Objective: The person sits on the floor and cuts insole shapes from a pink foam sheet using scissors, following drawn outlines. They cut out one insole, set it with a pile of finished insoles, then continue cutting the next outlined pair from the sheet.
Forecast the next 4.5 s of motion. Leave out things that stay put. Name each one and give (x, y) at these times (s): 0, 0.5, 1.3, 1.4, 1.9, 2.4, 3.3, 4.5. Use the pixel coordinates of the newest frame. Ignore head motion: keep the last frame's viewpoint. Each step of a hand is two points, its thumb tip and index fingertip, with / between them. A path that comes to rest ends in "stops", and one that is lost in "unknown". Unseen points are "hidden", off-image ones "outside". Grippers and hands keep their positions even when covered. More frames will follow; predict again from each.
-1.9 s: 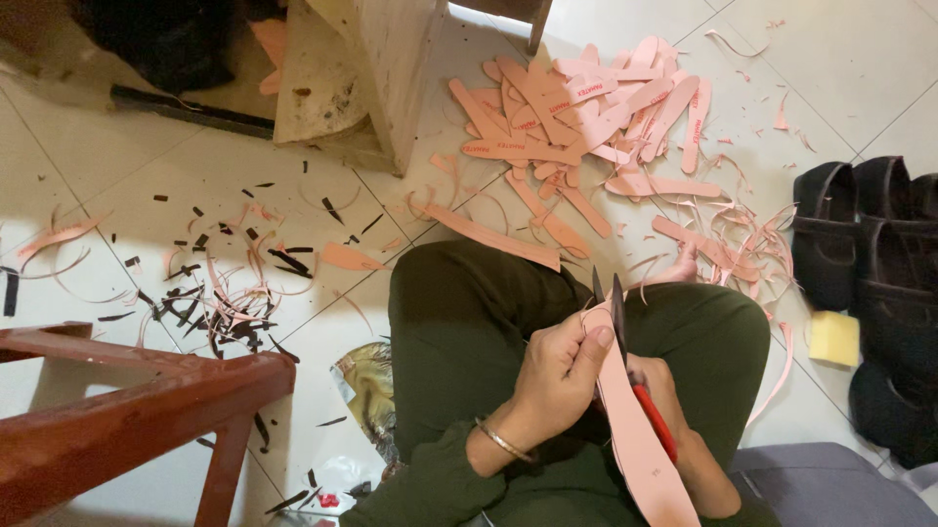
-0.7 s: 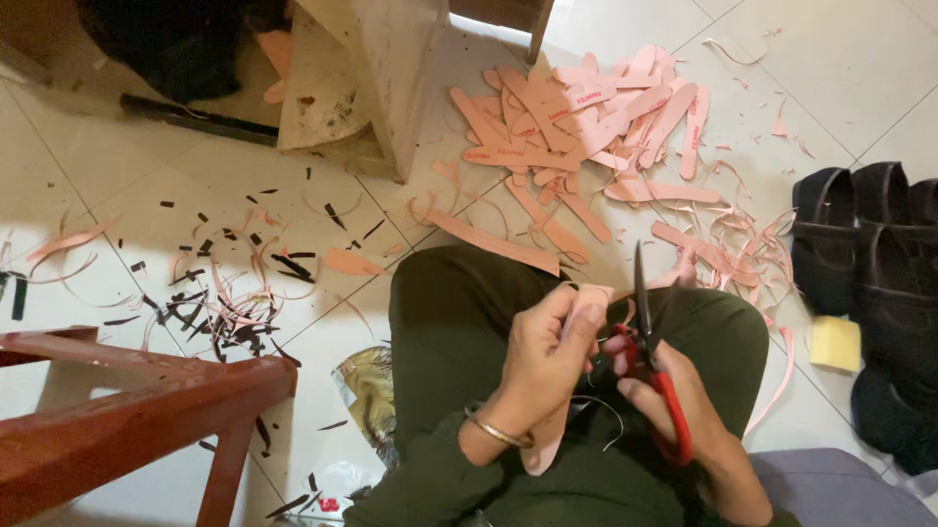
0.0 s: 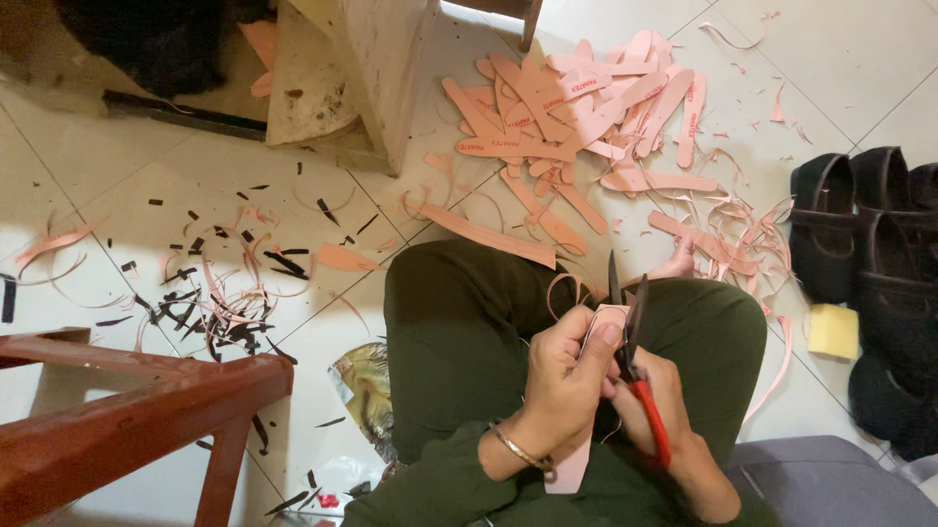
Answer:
red-handled scissors: (630, 366) (639, 369) (645, 377) (645, 378) (639, 351) (611, 376) (626, 391) (660, 380)
pink foam insole: (582, 404) (579, 398) (593, 349) (593, 350) (530, 302) (490, 341) (495, 365) (535, 304)
left hand: (615, 328)/(613, 351) (616, 329)/(612, 352) (617, 346)/(590, 363) (617, 347)/(592, 366) (640, 377)/(595, 376) (598, 335)/(591, 339) (611, 345)/(600, 343) (611, 366)/(604, 360)
right hand: (610, 375)/(615, 380) (621, 385)/(616, 385) (636, 402)/(628, 393) (636, 404)/(628, 399) (620, 375)/(611, 375) (595, 402)/(585, 388) (604, 407)/(600, 409) (624, 395)/(615, 377)

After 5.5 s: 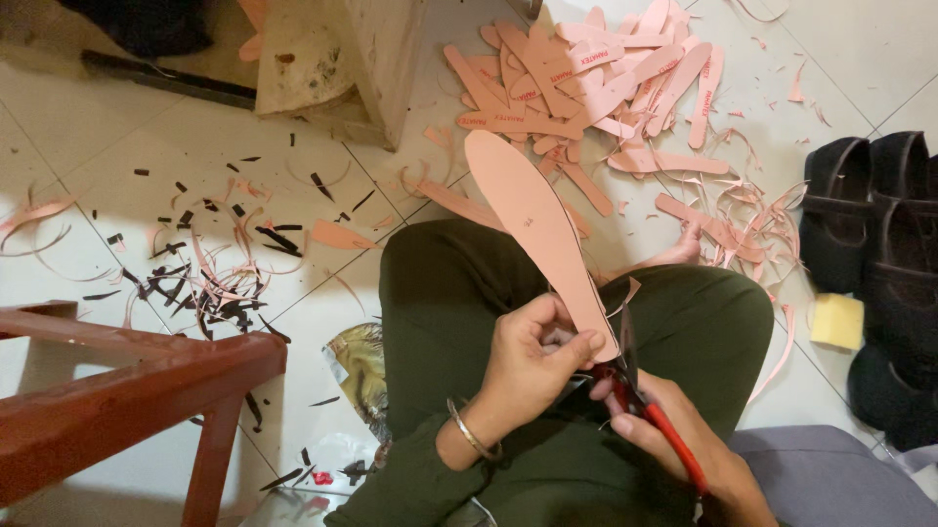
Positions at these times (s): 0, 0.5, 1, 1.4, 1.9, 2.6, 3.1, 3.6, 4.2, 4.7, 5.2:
pink foam insole: (544, 242) (535, 239) (524, 246) (526, 244) (538, 240) (533, 244) (552, 263) (542, 272) (543, 277) (555, 298) (564, 316)
left hand: (597, 337)/(590, 329) (591, 332)/(579, 329) (592, 333)/(583, 323) (591, 334)/(580, 329) (590, 337)/(576, 327) (586, 337)/(574, 332) (597, 353)/(585, 352) (576, 331)/(565, 331) (568, 327)/(561, 329) (581, 337)/(573, 339) (583, 340)/(582, 330)
right hand: (617, 426)/(604, 400) (627, 436)/(600, 398) (628, 430)/(598, 402) (624, 435)/(598, 400) (616, 427)/(605, 410) (609, 413)/(618, 417) (603, 411)/(592, 395) (604, 412)/(606, 407) (595, 404)/(607, 408) (594, 401)/(600, 411) (590, 402)/(592, 406)

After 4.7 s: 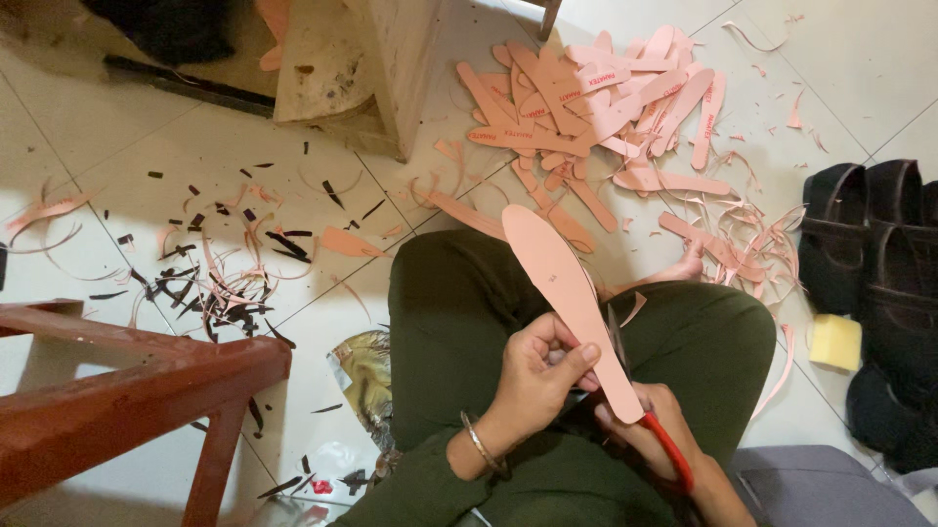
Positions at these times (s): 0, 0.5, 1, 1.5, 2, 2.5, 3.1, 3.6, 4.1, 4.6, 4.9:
red-handled scissors: (636, 400) (632, 396) (624, 393) (624, 393) (626, 391) (624, 390) (624, 392) (620, 389) (630, 392) stops
pink foam insole: (569, 307) (576, 325) (569, 328) (575, 335) (586, 358) (588, 369) (591, 378) (588, 372) (601, 389) (594, 394) (594, 394)
left hand: (593, 347)/(585, 348) (595, 349)/(594, 340) (585, 335)/(587, 323) (586, 334)/(586, 328) (591, 343)/(593, 338) (590, 343)/(592, 342) (597, 355)/(597, 354) (589, 339)/(589, 337) stops
right hand: (603, 411)/(608, 422) (598, 412)/(600, 417) (591, 411)/(586, 401) (590, 405)/(587, 412) (594, 392)/(580, 393) (590, 396)/(581, 400) (590, 406)/(582, 407) (591, 401)/(586, 400) (598, 402)/(595, 410) (600, 404)/(604, 406) (607, 410)/(610, 416)

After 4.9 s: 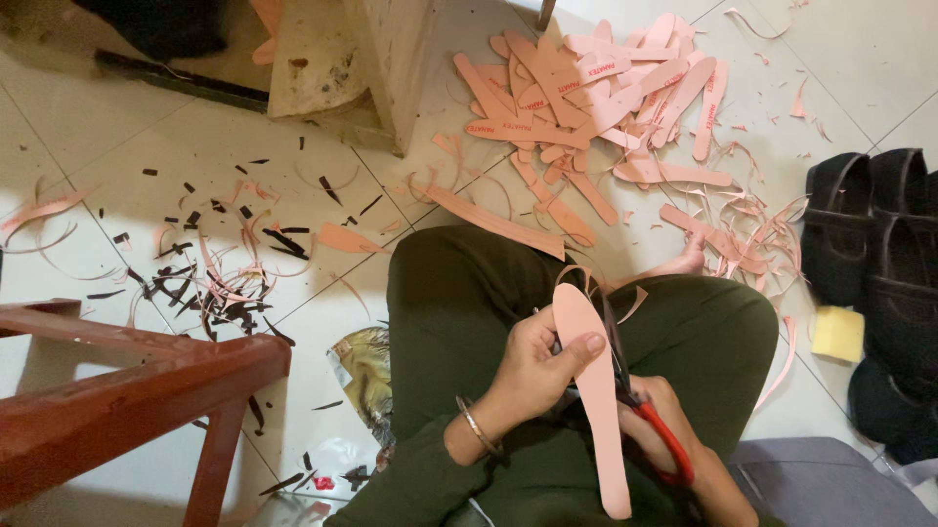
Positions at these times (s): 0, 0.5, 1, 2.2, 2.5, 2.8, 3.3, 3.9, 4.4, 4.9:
red-handled scissors: (629, 389) (634, 390) (628, 381) (633, 386) (636, 379) (638, 383) (645, 379) (651, 377) (647, 347) (637, 343)
pink foam insole: (595, 392) (593, 397) (593, 398) (595, 404) (596, 405) (596, 406) (597, 409) (593, 410) (579, 349) (575, 333)
thin ring-shaped pink foam trimming: hidden hidden hidden hidden hidden hidden hidden hidden (504, 289) (475, 283)
left hand: (598, 341)/(595, 339) (603, 345)/(599, 343) (608, 340)/(606, 339) (611, 340)/(605, 346) (612, 333)/(602, 345) (615, 339)/(605, 350) (620, 345)/(614, 353) (616, 347)/(613, 351) (566, 284)/(578, 275) (504, 254)/(528, 245)
right hand: (608, 406)/(610, 412) (611, 406)/(612, 414) (602, 398)/(594, 392) (609, 399)/(607, 407) (608, 392)/(600, 388) (617, 395)/(609, 397) (627, 395)/(624, 399) (640, 401)/(644, 411) (619, 383)/(611, 367) (607, 376)/(601, 368)

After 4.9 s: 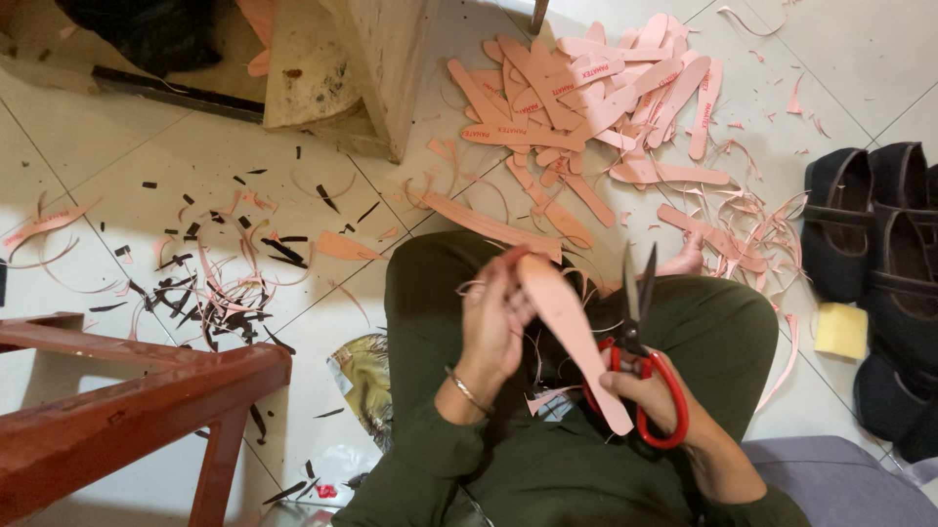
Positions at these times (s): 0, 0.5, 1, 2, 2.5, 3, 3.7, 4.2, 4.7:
red-handled scissors: (635, 346) (674, 229) (680, 298) (738, 320) (738, 317) (735, 325) (727, 319) stops
pink foam insole: (572, 337) (579, 210) (543, 175) (528, 173) (586, 105) stops
thin ring-shaped pink foam trimming: (472, 288) (414, 288) stops
left hand: (497, 260)/(522, 250) (525, 279)/(525, 257) (563, 390)/(555, 392) (582, 230)/(582, 199) (561, 280)/(575, 226) (589, 308)/(592, 254) (562, 256)/(583, 236) (605, 310)/(622, 291) (624, 286)/(615, 283)
right hand: (605, 379)/(599, 372) (640, 244)/(626, 243) (649, 316)/(636, 304) (734, 342)/(693, 332) stops

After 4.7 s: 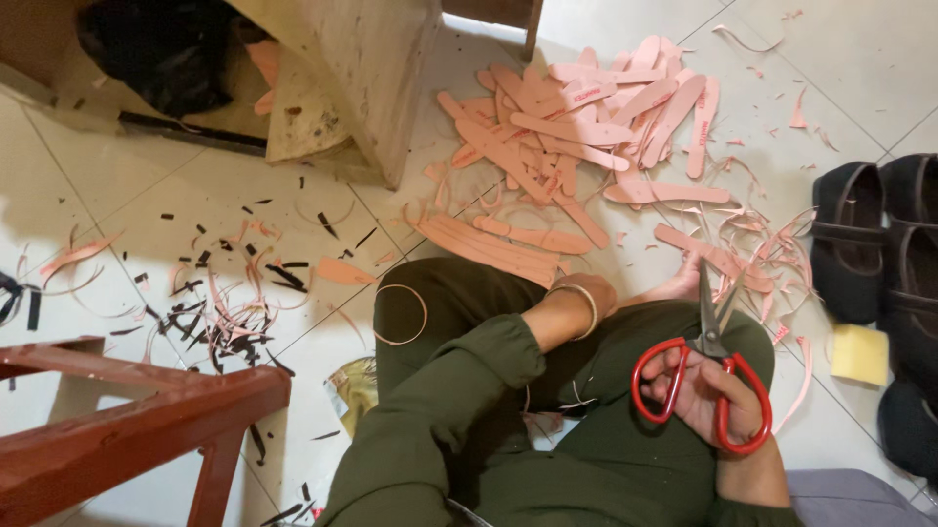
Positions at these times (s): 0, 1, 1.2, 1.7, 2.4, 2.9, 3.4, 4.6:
red-handled scissors: (708, 347) (707, 343) (707, 343) (702, 347) (701, 341) (703, 342) (700, 343) (629, 192)
pink foam sheet with drawn outlines: (488, 250) (488, 250) (488, 250) (488, 250) (488, 250) (488, 250) (488, 250) (612, 110)
thin ring-shaped pink foam trimming: (400, 315) (400, 315) (400, 315) (400, 315) (400, 315) (401, 294) hidden hidden
left hand: (607, 310)/(601, 307) (596, 277)/(592, 272) (623, 290)/(622, 282) (538, 131)/(560, 107) (534, 383)/(535, 359) (419, 337)/(421, 309) (58, 396)/(2, 372) (551, 184)/(543, 149)
right hand: (711, 366)/(671, 361) (711, 365)/(672, 365) (709, 361)/(670, 361) (704, 367)/(664, 367) (701, 355)/(666, 355) (703, 355)/(668, 354) (696, 353)/(665, 352) (586, 195)/(583, 188)

